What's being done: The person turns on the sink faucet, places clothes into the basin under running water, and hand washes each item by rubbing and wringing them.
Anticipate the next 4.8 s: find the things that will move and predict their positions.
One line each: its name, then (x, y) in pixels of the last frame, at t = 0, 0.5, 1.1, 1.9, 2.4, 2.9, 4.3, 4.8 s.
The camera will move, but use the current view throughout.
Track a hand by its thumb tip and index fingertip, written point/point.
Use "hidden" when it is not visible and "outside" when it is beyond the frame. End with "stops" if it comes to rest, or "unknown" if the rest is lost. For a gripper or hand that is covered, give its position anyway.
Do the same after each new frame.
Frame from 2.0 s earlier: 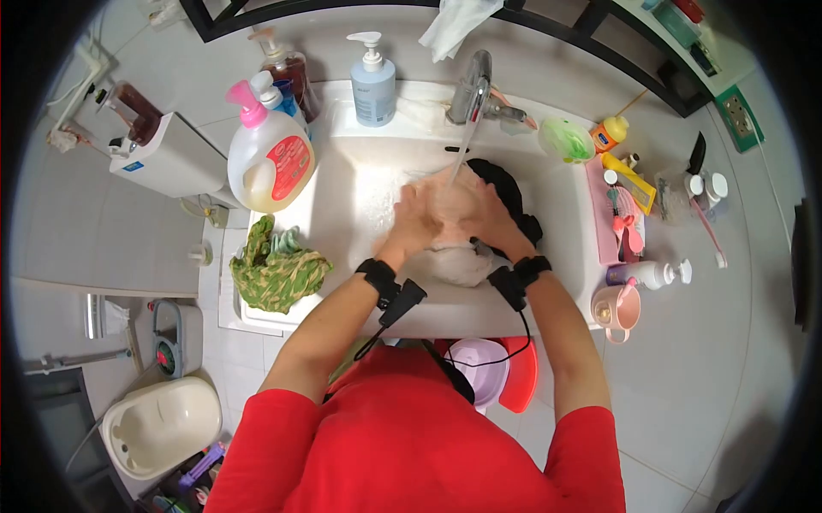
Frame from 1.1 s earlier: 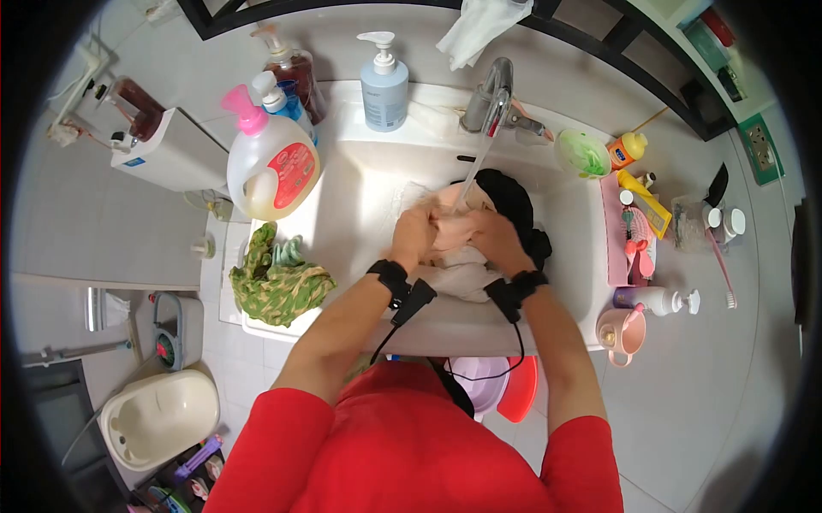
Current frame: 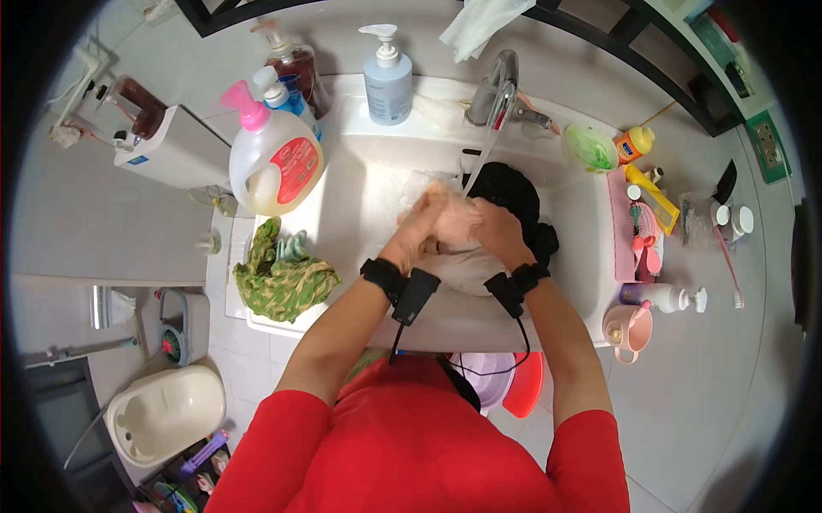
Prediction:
peach garment: (451, 218) (448, 203) (473, 209) (496, 228) (488, 249) (483, 250) (304, 271) (286, 273)
white garment: (460, 269) (460, 269) (460, 269) (460, 269) (460, 269) (460, 269) (435, 239) (475, 226)
left hand: (446, 197)/(436, 200) (432, 182)/(423, 174) (457, 194)/(464, 190) (509, 233)/(513, 224) (500, 307)/(505, 301) (485, 303)/(490, 297) (288, 306)/(266, 274) (428, 280)/(420, 236)
right hand: (473, 228)/(471, 204) (480, 211)/(488, 191) (484, 190)/(482, 174) (524, 187)/(498, 198) (480, 233)/(489, 248) (485, 237)/(494, 248) (463, 288)/(468, 242) (497, 205)/(503, 198)

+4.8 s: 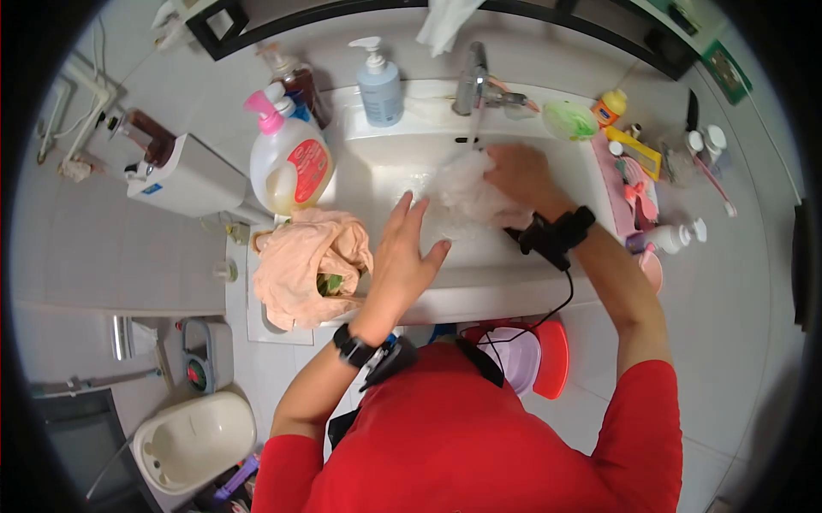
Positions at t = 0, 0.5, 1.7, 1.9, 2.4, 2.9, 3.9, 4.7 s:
white garment: (473, 191) (482, 153) (451, 202) (467, 200) (458, 213) (456, 198) (491, 157) (504, 161)
left hand: (438, 241)/(425, 201) (421, 158)/(417, 124) (459, 229)/(446, 195) (482, 199)/(467, 173) (442, 193)/(415, 183) (441, 199)/(434, 190) (435, 144)/(425, 146) (409, 156)/(430, 158)
right hand: (490, 172)/(494, 166) (523, 136)/(518, 117) (494, 212)/(482, 191) (491, 183)/(475, 163) (481, 208)/(476, 179) (470, 210)/(465, 191) (533, 160)/(529, 120) (564, 144)/(563, 121)

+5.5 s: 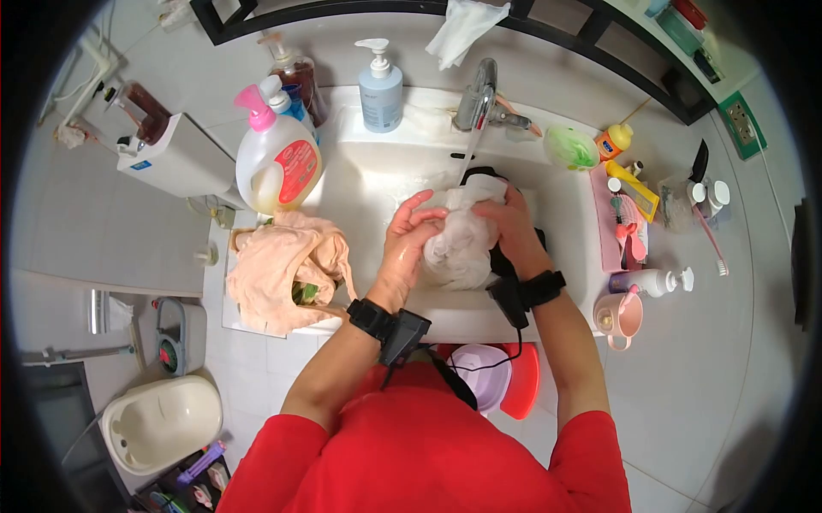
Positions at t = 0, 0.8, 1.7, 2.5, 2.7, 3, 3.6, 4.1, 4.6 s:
white garment: (460, 233) (454, 221) (431, 188) (444, 224) (451, 234) (452, 241) (455, 248) (456, 266) (464, 214)
left hand: (438, 227)/(436, 195) (455, 187)/(451, 167) (349, 128)/(351, 111) (469, 239)/(450, 196) (448, 236)/(457, 217) (465, 233)/(461, 211) (461, 232)/(478, 229) (485, 247)/(467, 242) (461, 202)/(463, 193)
right hand: (477, 205)/(474, 186) (515, 254)/(509, 217) (501, 233)/(509, 200) (474, 209)/(471, 165) (492, 200)/(489, 161) (456, 204)/(457, 177) (469, 195)/(458, 164) (451, 201)/(449, 205) (452, 235)/(455, 206)

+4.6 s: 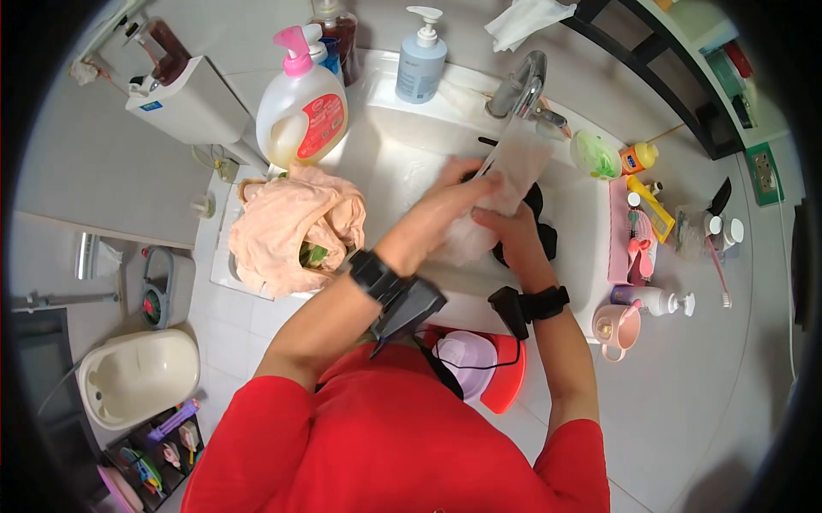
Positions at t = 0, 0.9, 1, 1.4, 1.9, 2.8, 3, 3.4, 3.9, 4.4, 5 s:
white garment: (495, 199) (491, 234) (493, 246) (493, 250) (497, 221) (510, 238) (512, 242) (492, 247) (503, 240) (287, 197) (293, 216)
black garment: (529, 215) (529, 215) (529, 215) (529, 215) (529, 215) (529, 215) (529, 215) (529, 215) (529, 215) (529, 215) (502, 207)
left hand: (498, 185)/(497, 177) (462, 205)/(488, 208) (464, 213)/(489, 215) (489, 234)/(495, 208) (461, 197)/(476, 206) (512, 252)/(543, 228) (508, 302)/(538, 299) (486, 310)/(487, 305) (484, 298)/(509, 278) (230, 231)/(190, 187) (262, 216)/(229, 192)
right hand: (478, 218)/(482, 189) (568, 222)/(526, 194) (564, 215)/(524, 195) (524, 220)/(515, 182) (542, 192)/(540, 175) (541, 188)/(521, 191) (523, 198)/(507, 201) (489, 234)/(489, 228) (519, 211)/(503, 197) (373, 279)/(372, 254) (508, 204)/(526, 187)

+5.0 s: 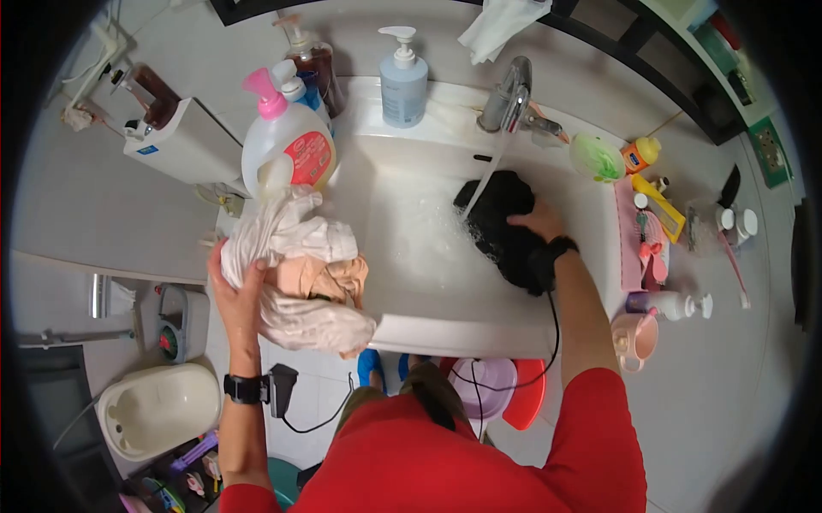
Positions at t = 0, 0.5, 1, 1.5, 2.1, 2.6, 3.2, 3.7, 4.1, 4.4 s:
black garment: (505, 226) (486, 201) (465, 230) (459, 216) (508, 236) (476, 224) (469, 222) (460, 227) (557, 186) (526, 186)
left hand: (257, 262)/(223, 240) (433, 232)/(399, 186) (468, 216)/(428, 198) (465, 238)/(447, 206) (516, 240)/(501, 212) (441, 208)/(414, 188) (476, 246)/(472, 222) (501, 270)/(497, 231) (574, 183)/(590, 145) (513, 170)/(524, 139)
right hand: (511, 221)/(528, 200) (509, 197)/(505, 177) (501, 245)/(509, 196) (480, 254)/(474, 217) (523, 222)/(510, 220) (534, 251)/(550, 237) (499, 249)/(500, 212) (528, 258)/(526, 243) (562, 236)/(587, 158) (549, 216)/(555, 179)

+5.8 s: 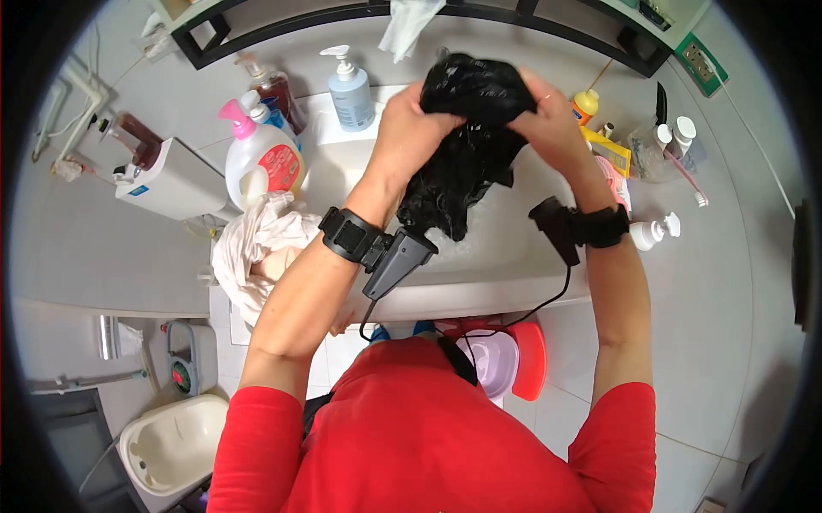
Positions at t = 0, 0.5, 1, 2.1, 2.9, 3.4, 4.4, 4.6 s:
black garment: (464, 139) (430, 205) (397, 194) (433, 215) (421, 222) (458, 167) (448, 224) (450, 234)
left hand: (463, 121)/(463, 95) (448, 237)/(411, 180) (407, 188)/(390, 169) (442, 203)/(453, 201) (444, 196)/(435, 191) (378, 182)/(389, 216) (415, 205)/(432, 210) (424, 205)/(436, 211)
right hand: (497, 111)/(485, 78) (450, 203)/(453, 188) (489, 100)/(486, 103) (442, 182)/(425, 141) (428, 180)/(439, 136) (465, 156)/(451, 143) (477, 190)/(463, 163) (468, 208)/(459, 183)

